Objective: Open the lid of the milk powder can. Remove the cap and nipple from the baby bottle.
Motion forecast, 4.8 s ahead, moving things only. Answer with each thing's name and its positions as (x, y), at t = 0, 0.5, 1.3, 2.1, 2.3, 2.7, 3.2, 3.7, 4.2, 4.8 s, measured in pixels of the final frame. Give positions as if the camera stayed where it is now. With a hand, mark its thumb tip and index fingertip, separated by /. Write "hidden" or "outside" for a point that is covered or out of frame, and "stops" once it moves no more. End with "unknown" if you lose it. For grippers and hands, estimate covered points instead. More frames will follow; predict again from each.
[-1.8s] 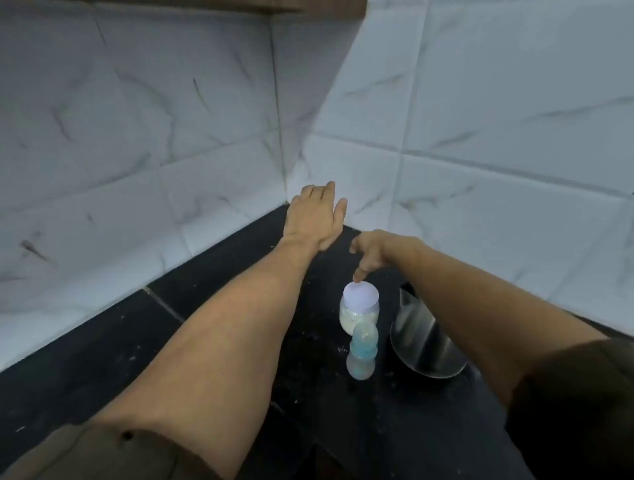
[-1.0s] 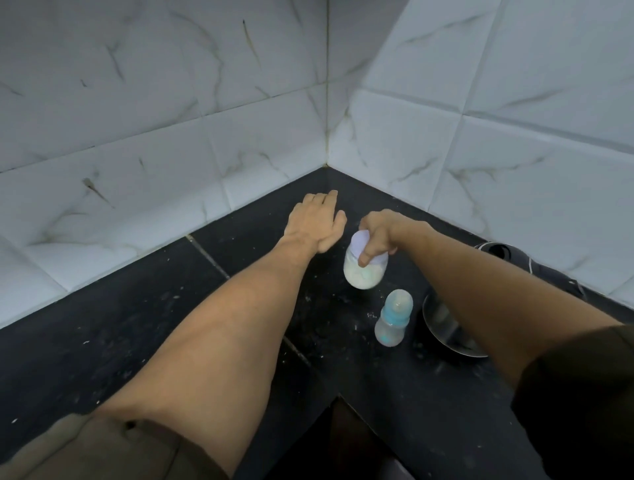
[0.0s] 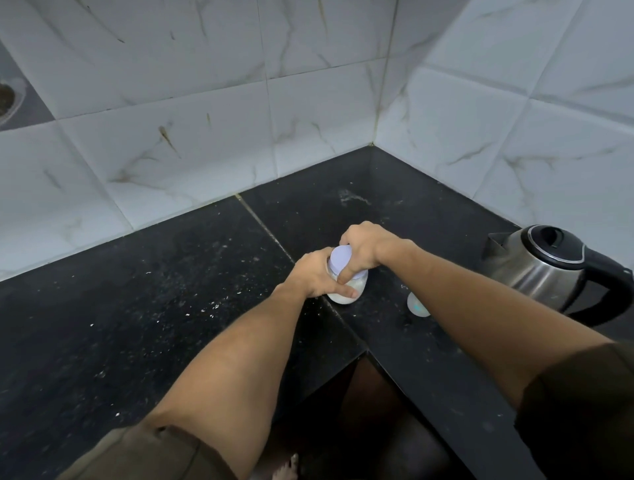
glass milk powder jar: (348, 285) (344, 286) (345, 284) (345, 274) (345, 273) (345, 271) (350, 276) stops
lavender jar lid: (343, 260) (342, 262) (341, 261) (342, 210) (339, 231) (340, 242) (352, 251) stops
clear baby bottle: (417, 306) (417, 306) (417, 306) (417, 306) (417, 306) (417, 306) (417, 306) (422, 302) (428, 295) (424, 293)
clear bottle cap: (435, 274) (435, 274) (435, 274) (435, 274) (435, 274) (435, 274) (435, 274) (436, 272) (446, 263) (467, 321)
bottle nipple with teal ring: (430, 286) (430, 286) (430, 286) (430, 286) (430, 286) (430, 286) (430, 286) (430, 287) (438, 278) (435, 268)
left hand: (356, 296)/(343, 262) (354, 297)/(340, 266) (351, 298)/(340, 263) (341, 296)/(326, 246) (334, 299)/(323, 246) (332, 289)/(323, 239) (410, 248)/(397, 205) (446, 311)/(431, 282) (448, 293)/(437, 282) (444, 285)/(429, 266)
right hand: (342, 284)/(348, 260) (350, 285)/(333, 246) (349, 276)/(333, 243) (339, 231)/(349, 207) (343, 249)/(351, 236) (354, 253)/(353, 244) (424, 231)/(425, 227) (436, 291)/(442, 276) (439, 278)/(454, 271) (474, 333)/(468, 307)

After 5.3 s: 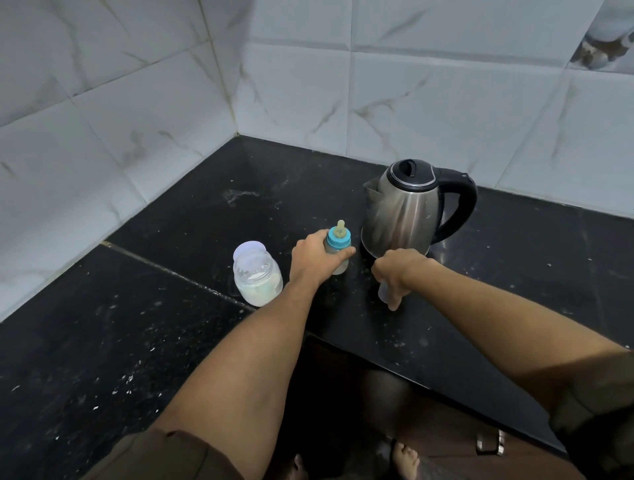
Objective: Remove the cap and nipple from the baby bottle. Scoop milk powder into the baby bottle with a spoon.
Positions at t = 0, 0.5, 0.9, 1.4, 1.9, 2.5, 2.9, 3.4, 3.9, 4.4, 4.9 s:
glass milk powder jar: (259, 280) (259, 280) (259, 280) (259, 280) (259, 280) (259, 280) (259, 280) (259, 280) (259, 280) (251, 285) (244, 281)
clear baby bottle: (339, 260) (335, 251) (330, 248) (332, 250) (331, 248) (324, 245) (327, 255) (323, 260) stops
bottle nipple with teal ring: (339, 237) (332, 222) (327, 217) (337, 223) (335, 221) (360, 305) stops
left hand: (352, 249)/(334, 234) (350, 237)/(333, 230) (346, 237)/(329, 230) (350, 245)/(332, 233) (347, 247)/(328, 231) (342, 247)/(322, 238) (344, 256)/(323, 245) (309, 185)/(303, 192) (236, 256)/(225, 237) (265, 309)/(247, 263) (264, 294)/(247, 267)
right hand: (392, 303)/(386, 281) (329, 233)/(346, 223) (331, 227)/(338, 214) (334, 230)/(341, 216) (343, 226)/(333, 215) (372, 311)/(358, 295) (368, 310)/(351, 286) (332, 218)/(332, 219) (252, 262)/(249, 268) (253, 297)/(255, 288) (250, 278)/(256, 277)

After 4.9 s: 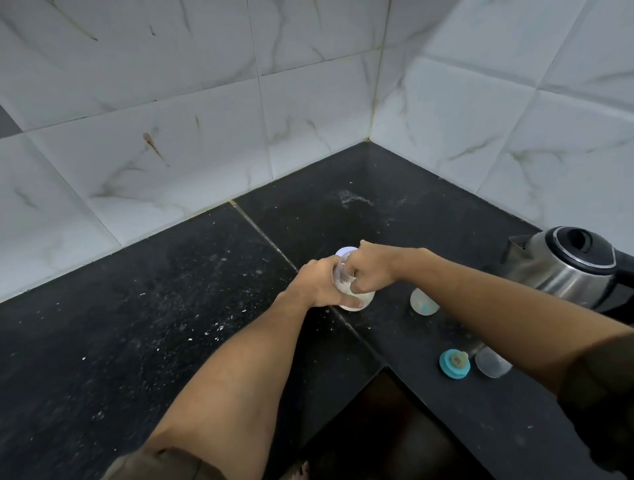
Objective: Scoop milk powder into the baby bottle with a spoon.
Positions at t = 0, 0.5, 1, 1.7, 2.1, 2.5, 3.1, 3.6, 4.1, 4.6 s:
glass milk powder jar: (353, 289) (354, 259) (363, 252) (370, 251) (369, 243) (366, 239) (361, 260) (359, 283) stops
clear baby bottle: (424, 303) (424, 303) (424, 303) (424, 303) (424, 303) (424, 303) (424, 303) (424, 303) (424, 303) (433, 292)
small measuring spoon: hidden (353, 251) hidden hidden (373, 239) (372, 233) (372, 237) (393, 238) (459, 245) (455, 266)
left hand: (361, 307)/(349, 273) (361, 279)/(348, 243) (369, 274)/(356, 237) (374, 276)/(363, 235) (372, 268)/(357, 233) (370, 261)/(352, 227) (368, 285)/(345, 250) (380, 300)/(335, 239) (458, 304)/(421, 249) (441, 302)/(427, 283)
right hand: (353, 286)/(356, 287) (361, 240)/(345, 246) (366, 237)/(370, 238) (378, 250)/(382, 241) (381, 236)/(404, 234) (383, 226)/(393, 229) (386, 228)/(392, 235) (409, 229)/(412, 235) (479, 240)/(481, 250) (469, 260)/(475, 272)

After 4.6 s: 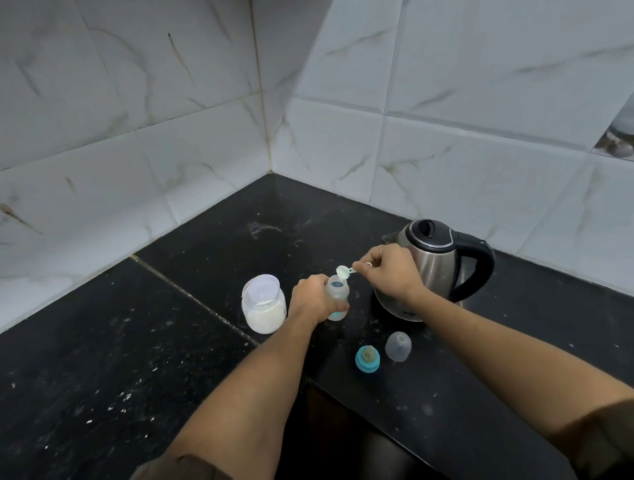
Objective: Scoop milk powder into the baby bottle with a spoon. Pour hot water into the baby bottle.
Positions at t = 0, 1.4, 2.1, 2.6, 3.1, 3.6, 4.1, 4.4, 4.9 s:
small measuring spoon: (346, 271) (349, 261) (293, 248) (261, 296) hidden hidden hidden hidden hidden
left hand: (345, 306)/(332, 292) (349, 316)/(334, 294) (260, 206)/(263, 214) (226, 232)/(232, 245) (230, 232)/(229, 238) (334, 225)/(322, 220) (403, 239)/(381, 243) (378, 251)/(341, 251) (356, 316)/(332, 290)
right hand: (356, 263)/(362, 273) (360, 256)/(364, 261) (301, 238)/(305, 244) (263, 286)/(272, 292) (265, 283)/(273, 290) (382, 204)/(379, 209) (461, 226)/(471, 254) (466, 226)/(469, 263) (470, 234)/(475, 264)

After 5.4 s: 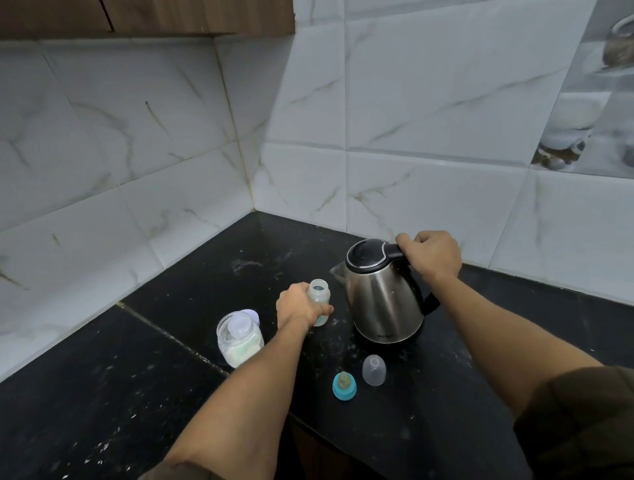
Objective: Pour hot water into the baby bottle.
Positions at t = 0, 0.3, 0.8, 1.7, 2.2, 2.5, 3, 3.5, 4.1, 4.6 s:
steel electric kettle: (382, 292) (379, 278) (384, 270) (385, 271) (383, 268) (385, 269) (388, 270) stops
right hand: (402, 238)/(415, 259) (383, 218)/(396, 236) (372, 211)/(387, 225) (367, 210)/(382, 223) (364, 209)/(379, 222) (365, 209)/(381, 222) (369, 211)/(385, 224) stops

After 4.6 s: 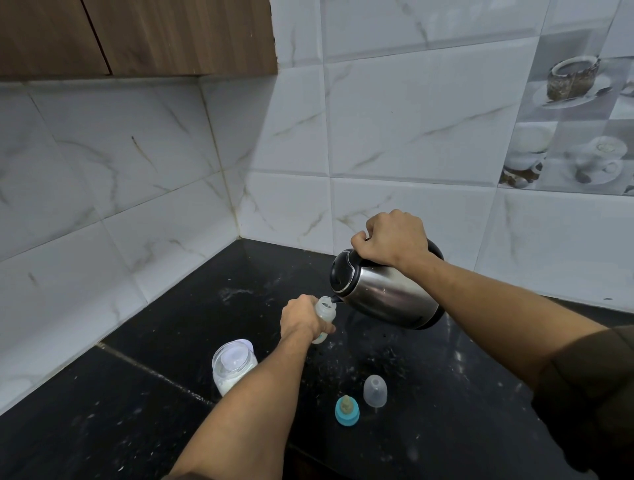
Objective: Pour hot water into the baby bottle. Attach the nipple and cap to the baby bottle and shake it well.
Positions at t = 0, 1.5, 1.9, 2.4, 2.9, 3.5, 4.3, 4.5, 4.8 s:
steel electric kettle: (385, 289) (387, 289) (387, 289) (385, 288) (385, 287) (388, 290) (384, 303) stops
left hand: (335, 330)/(320, 311) (337, 331)/(323, 313) (337, 330)/(323, 312) (336, 330)/(322, 312) (338, 329)/(323, 312) (342, 320)/(326, 307) (351, 322)/(337, 310) stops
right hand: (363, 233)/(379, 245) (366, 232)/(381, 244) (364, 232)/(380, 244) (364, 231)/(379, 243) (363, 230)/(379, 243) (382, 232)/(395, 246) (412, 259)/(425, 275) (416, 261)/(429, 274) (416, 261)/(432, 271)

